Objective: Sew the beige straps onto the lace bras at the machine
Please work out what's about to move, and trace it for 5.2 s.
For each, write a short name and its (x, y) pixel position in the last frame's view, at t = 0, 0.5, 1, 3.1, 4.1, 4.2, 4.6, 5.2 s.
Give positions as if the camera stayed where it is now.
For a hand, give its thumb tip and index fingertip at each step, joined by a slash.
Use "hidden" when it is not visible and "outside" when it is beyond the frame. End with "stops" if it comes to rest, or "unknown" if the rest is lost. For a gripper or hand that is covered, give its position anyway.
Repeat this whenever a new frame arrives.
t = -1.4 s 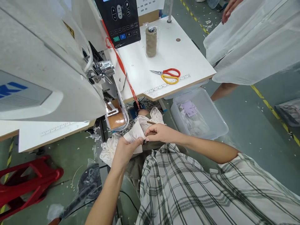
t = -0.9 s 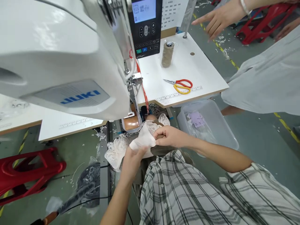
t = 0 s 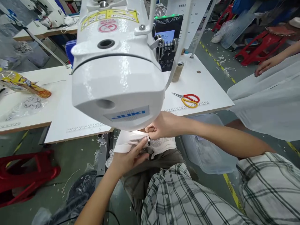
white lace bra with beige straps: (143, 141) (143, 141) (147, 139) (156, 137) (153, 138) (154, 141) (176, 142) (164, 141)
left hand: (145, 151)/(148, 138) (145, 146)/(148, 133) (150, 145)/(150, 131) (147, 141)/(141, 129) (152, 144)/(133, 130) (157, 148)/(139, 133) (166, 166)/(162, 152) (160, 149)/(159, 157)
right hand: (151, 135)/(158, 133) (149, 132)/(147, 131) (151, 129)/(150, 130) unknown

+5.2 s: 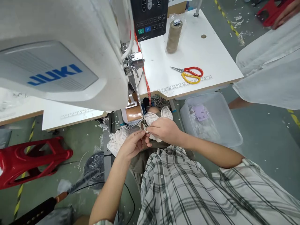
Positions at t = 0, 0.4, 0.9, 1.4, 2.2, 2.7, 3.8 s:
white lace bra with beige straps: (154, 122) (150, 122) (158, 123) (148, 125) (147, 126) (144, 124) (144, 124)
red and yellow handled scissors: (188, 74) (188, 74) (188, 74) (188, 81) (164, 135) (157, 138) (156, 136)
left hand: (148, 130)/(149, 138) (143, 132)/(145, 136) (147, 127)/(146, 135) (135, 129)/(139, 131) (135, 132)/(139, 134) (135, 129)/(137, 135) (134, 127)/(136, 135)
right hand: (148, 130)/(148, 132) (145, 132)/(144, 128) (163, 109)/(159, 108) (185, 88)/(187, 83) (163, 139)/(158, 133) (156, 143)/(151, 133) (154, 139)/(149, 131)

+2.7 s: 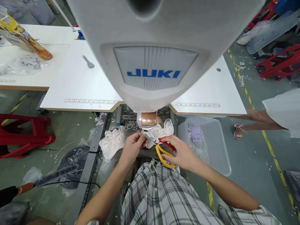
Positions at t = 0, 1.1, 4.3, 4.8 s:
white lace bra with beige straps: (157, 133) (157, 132) (150, 127) (153, 126)
red and yellow handled scissors: (162, 149) (163, 147) (200, 90) (200, 90)
left hand: (149, 134)/(147, 141) (148, 133)/(146, 140) (150, 132)/(146, 117) (149, 132)/(147, 117)

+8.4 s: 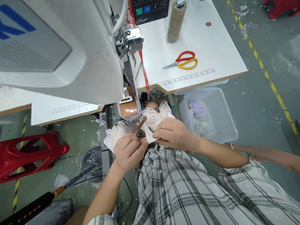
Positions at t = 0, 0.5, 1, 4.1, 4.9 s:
white lace bra with beige straps: (154, 121) (159, 124) (171, 114) (157, 133) (159, 133)
left hand: (145, 140)/(148, 146) (154, 143)/(140, 128) (145, 127)/(143, 120) (122, 142)/(121, 139) (123, 141)/(124, 138)
right hand: (153, 137)/(154, 139) (154, 128)/(156, 134) unknown

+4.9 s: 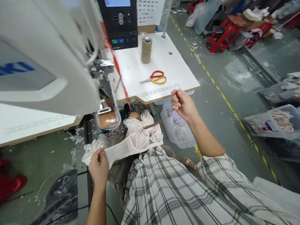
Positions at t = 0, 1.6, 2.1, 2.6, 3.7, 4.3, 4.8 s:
white lace bra with beige straps: (139, 139) hidden hidden (121, 155) (131, 134) (130, 134) (124, 130)

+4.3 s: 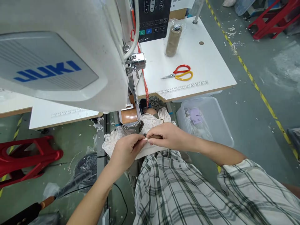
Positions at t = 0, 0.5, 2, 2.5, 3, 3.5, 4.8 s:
white lace bra with beige straps: (149, 134) (145, 132) (143, 121) (145, 120) (144, 119) (142, 120) (137, 142)
left hand: (145, 139)/(146, 143) (121, 128)/(128, 121) (122, 120)/(126, 117) (122, 120)/(126, 115) (121, 120)/(125, 115) (120, 121)/(125, 117) (109, 146)/(115, 148)
right hand: (150, 140)/(149, 144) (131, 115)/(139, 118) (133, 105)/(125, 103) (132, 104)/(123, 102) (132, 105)/(124, 101) (133, 106)/(124, 98) (115, 147)/(115, 148)

